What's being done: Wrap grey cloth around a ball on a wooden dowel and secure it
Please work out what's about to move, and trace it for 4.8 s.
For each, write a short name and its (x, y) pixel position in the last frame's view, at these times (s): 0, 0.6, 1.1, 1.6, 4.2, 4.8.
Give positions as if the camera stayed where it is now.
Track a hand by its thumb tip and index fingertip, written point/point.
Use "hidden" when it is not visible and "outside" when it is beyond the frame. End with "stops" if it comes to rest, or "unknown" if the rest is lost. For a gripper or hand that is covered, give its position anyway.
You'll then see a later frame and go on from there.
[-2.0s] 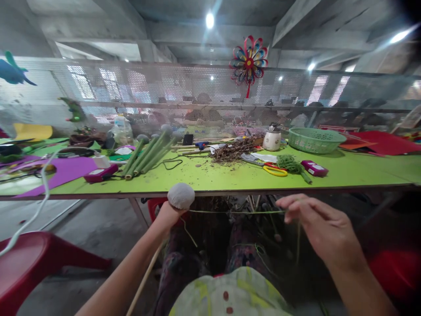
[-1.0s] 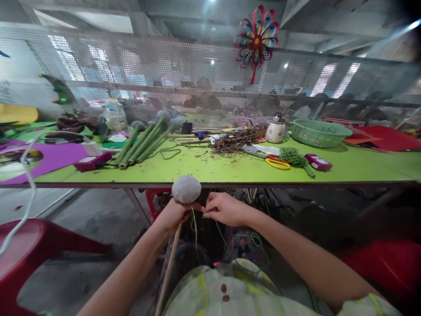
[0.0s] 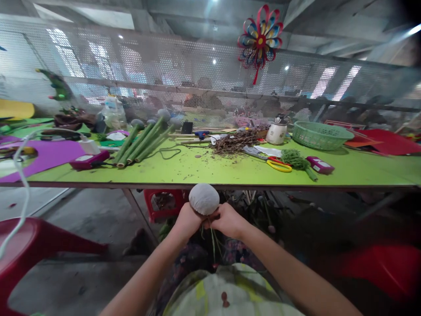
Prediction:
grey cloth-wrapped ball on wooden dowel: (204, 200) (198, 196) (199, 199) (201, 200) (190, 219) (212, 211)
green string: (212, 235) (205, 229) (216, 232) (223, 213) hidden (224, 239)
left hand: (212, 214)/(210, 208) (210, 211)/(201, 210) (211, 214)/(208, 206) (212, 220)/(206, 212) (197, 228)/(197, 220) (221, 222)/(220, 215)
right hand: (206, 225)/(206, 229) (215, 223)/(212, 216) (210, 220)/(212, 226) (223, 205)/(225, 210) (293, 238)/(294, 246) (229, 234)/(229, 236)

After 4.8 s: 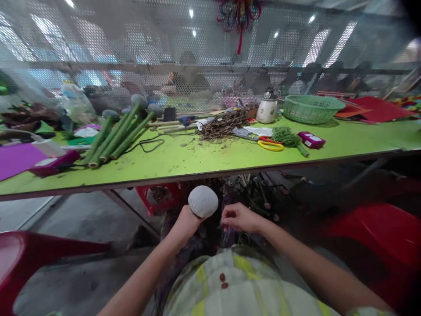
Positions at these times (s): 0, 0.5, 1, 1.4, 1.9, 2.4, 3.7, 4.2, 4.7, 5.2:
grey cloth-wrapped ball on wooden dowel: (203, 202) (197, 200) (195, 196) (190, 197) (203, 193) (201, 195) (198, 211) (211, 206) (218, 228) (230, 236)
green string: (217, 227) (212, 223) (205, 218) (220, 197) hidden hidden hidden hidden hidden (214, 229)
left hand: (213, 212)/(212, 204) (214, 213)/(205, 215) (209, 209)/(207, 199) (207, 213)/(204, 205) (193, 204)/(195, 205) (195, 206)/(198, 204) (190, 217)/(194, 218) (198, 211)/(201, 209) (203, 218)/(206, 220) (213, 233)/(215, 235)
right hand: (223, 221)/(223, 223) (205, 210)/(206, 210) (215, 224)/(219, 229) (235, 194)/(237, 202) (207, 216)/(213, 220) (209, 217)/(204, 225) unknown

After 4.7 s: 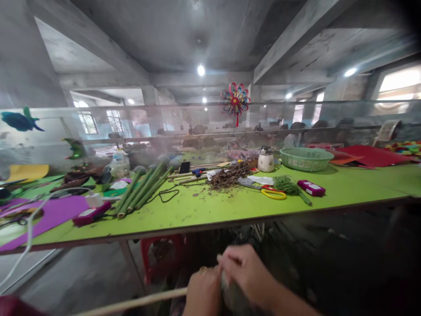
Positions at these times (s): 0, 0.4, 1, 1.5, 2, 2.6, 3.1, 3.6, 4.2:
grey cloth-wrapped ball on wooden dowel: (232, 294) (245, 302) (230, 281) (210, 270) (224, 265) (227, 263) (228, 261) (239, 287) (230, 277)
green string: hidden (226, 288) (229, 246) (247, 257) (240, 271) (229, 293) (231, 300) (232, 306) (234, 314)
left hand: (215, 277)/(218, 281) (226, 297)/(229, 300) (210, 274)/(212, 278) (210, 286)/(213, 283) (229, 294)/(229, 284) (228, 291)/(222, 298) (225, 279)/(228, 273) (225, 301)/(227, 298) (220, 296)/(223, 288)
right hand: (217, 259)/(225, 281) (226, 249)/(230, 262) (242, 223)/(249, 234) (266, 252)/(271, 260) (220, 276)/(217, 242) (234, 261)/(222, 277) (237, 310)/outside (246, 293)/(250, 302) outside

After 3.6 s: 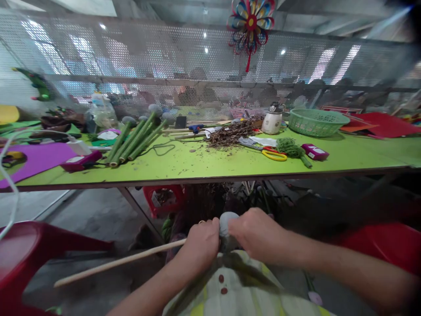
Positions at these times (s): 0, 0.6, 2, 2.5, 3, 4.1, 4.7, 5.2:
grey cloth-wrapped ball on wooden dowel: (228, 226) (220, 220) (227, 231) (219, 219) (215, 207) (221, 205) (240, 229) (243, 227)
green string: (221, 240) (222, 244) (211, 238) hidden hidden (213, 215) (224, 213) (228, 232)
left hand: (215, 235)/(217, 233) (211, 232)/(214, 226) (211, 247)/(218, 239) (208, 231)/(213, 241) (211, 220)/(212, 229) (209, 220)/(211, 211) (225, 246)/(227, 229) (232, 241)/(235, 237)
right hand: (235, 233)/(237, 239) (227, 254)/(231, 271) (222, 228)/(226, 235) (224, 244)/(225, 257) (223, 237)/(218, 252) (220, 222)/(228, 236) (222, 192)/(226, 200) (227, 204)/(232, 211)

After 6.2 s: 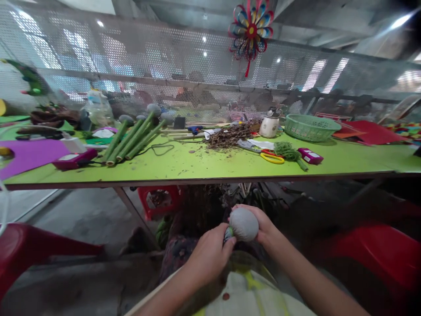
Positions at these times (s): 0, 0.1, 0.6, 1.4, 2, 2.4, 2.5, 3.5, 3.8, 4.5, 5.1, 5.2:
grey cloth-wrapped ball on wooden dowel: (243, 225) (242, 225) (234, 217) (240, 233) (238, 232) (243, 225) (242, 225) (247, 233) (246, 237) (240, 227) (234, 231) (234, 232)
green string: (231, 231) (230, 232) (250, 213) hidden hidden hidden hidden hidden hidden hidden hidden hidden
left hand: (235, 239)/(234, 236) (235, 242)/(233, 237) (230, 224)/(223, 231) (246, 237)/(242, 243) (241, 236)/(241, 241) (239, 231)/(237, 232) (239, 232)/(237, 233) (238, 240)/(238, 238) (234, 242)/(239, 241) (236, 235)/(233, 239) (234, 234)/(233, 232) (234, 235)/(233, 232)
right hand: (237, 206)/(236, 208) (235, 206)/(235, 209) (255, 208)/(260, 214) (241, 218)/(240, 224) (239, 216)/(237, 220) (236, 207)/(238, 219) (236, 209)/(238, 220) (238, 212)/(240, 224) (240, 220)/(242, 228) (232, 218)/(237, 219) (230, 215)/(235, 223) (228, 216)/(233, 224)

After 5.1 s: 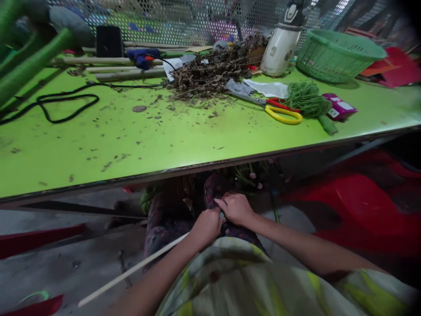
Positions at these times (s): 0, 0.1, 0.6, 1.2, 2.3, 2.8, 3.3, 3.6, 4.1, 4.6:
grey cloth-wrapped ball on wooden dowel: (224, 217) (224, 217) (235, 215) (193, 184) (163, 129) (174, 136) (180, 135) (184, 131) (175, 146) (182, 166)
green string: hidden hidden (254, 203) (183, 223) (158, 206) (166, 193) (217, 236) (176, 174) hidden hidden
left hand: (224, 219)/(222, 215) (224, 221)/(222, 215) (228, 232)/(220, 241) (175, 217)/(183, 245) (163, 179)/(184, 181) (166, 177)/(169, 190) (174, 171)/(179, 187) (177, 171)/(183, 186) (179, 204)/(179, 200) (174, 203)/(167, 197)
right hand: (218, 201)/(224, 205) (216, 202)/(222, 206) (261, 206)/(250, 206) (198, 245)/(189, 230) (170, 221)/(186, 213) (173, 210)/(191, 219) (179, 194)/(198, 206) (181, 183)/(194, 189) (177, 218)/(185, 217) (188, 228)/(180, 220)

